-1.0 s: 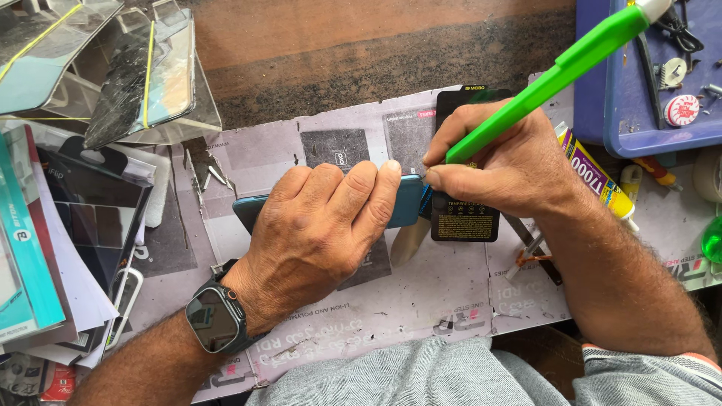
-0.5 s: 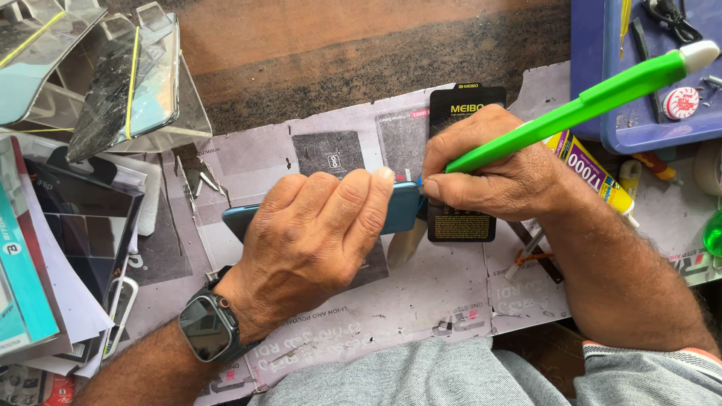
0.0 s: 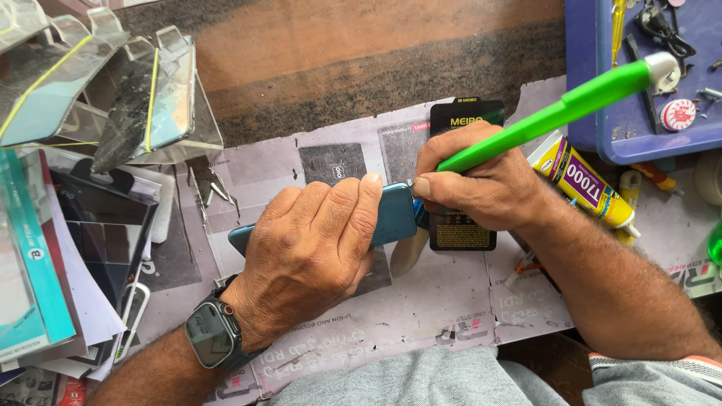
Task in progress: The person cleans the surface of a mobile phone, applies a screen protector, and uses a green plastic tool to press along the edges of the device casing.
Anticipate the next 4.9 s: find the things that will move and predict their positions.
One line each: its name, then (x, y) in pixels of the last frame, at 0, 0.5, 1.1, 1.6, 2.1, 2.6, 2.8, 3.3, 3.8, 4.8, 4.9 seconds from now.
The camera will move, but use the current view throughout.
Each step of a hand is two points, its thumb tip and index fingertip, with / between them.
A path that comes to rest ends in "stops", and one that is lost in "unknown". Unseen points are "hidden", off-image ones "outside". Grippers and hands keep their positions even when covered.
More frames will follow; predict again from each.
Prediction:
teal blue smartphone: (323, 226) (325, 226) (321, 229) (322, 229) (310, 211) (326, 223) (327, 226) (325, 226) (322, 229) (324, 221) (326, 210)
green plastic tool with white end: (549, 117) (559, 123) (549, 130) (554, 125) (552, 170) (555, 195) (551, 204) (551, 146) (531, 146) (498, 134) (494, 118)
left hand: (363, 234)/(374, 170) (362, 223)/(375, 175) (366, 233)/(380, 186) (368, 228)/(384, 187) (351, 225)/(375, 177) (357, 236)/(349, 182) (365, 238)/(348, 184) (358, 233)/(358, 190) (359, 231)/(364, 195) (356, 234)/(376, 201) (353, 234)/(378, 185)
right hand: (420, 187)/(423, 194) (418, 188)/(424, 192) (418, 199)/(422, 201) (422, 200)/(424, 203) (415, 198)/(408, 198) (417, 190)/(403, 191) (415, 191)/(401, 192) (410, 197)/(408, 200) (405, 203)/(407, 204) (410, 210)/(411, 210) (406, 206)/(405, 210)

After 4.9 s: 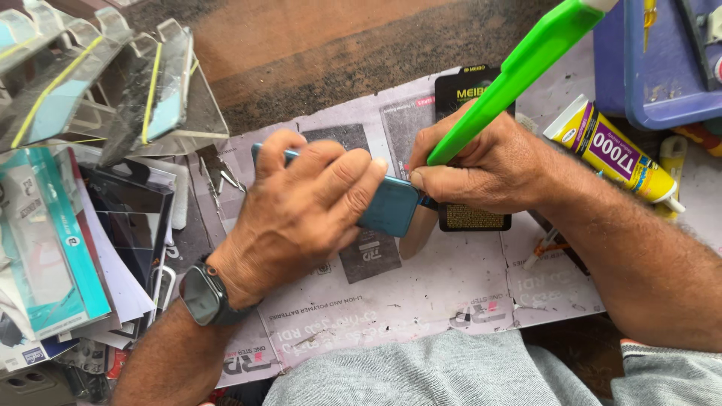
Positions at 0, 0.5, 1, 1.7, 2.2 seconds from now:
teal blue smartphone: (334, 189) (336, 176) (307, 161) (277, 213) (314, 212)
green plastic tool with white end: (513, 79) (533, 45) (589, 77) (493, 182) (479, 127)
left hand: (364, 213)/(385, 161) (330, 217)/(319, 221) (275, 177)/(285, 147) (170, 184)/(240, 148) (295, 204)/(328, 120)
right hand: (418, 182)/(417, 187) (424, 147)/(424, 161) (431, 173)/(419, 182) (373, 268)/(377, 272) (418, 215)/(415, 220)

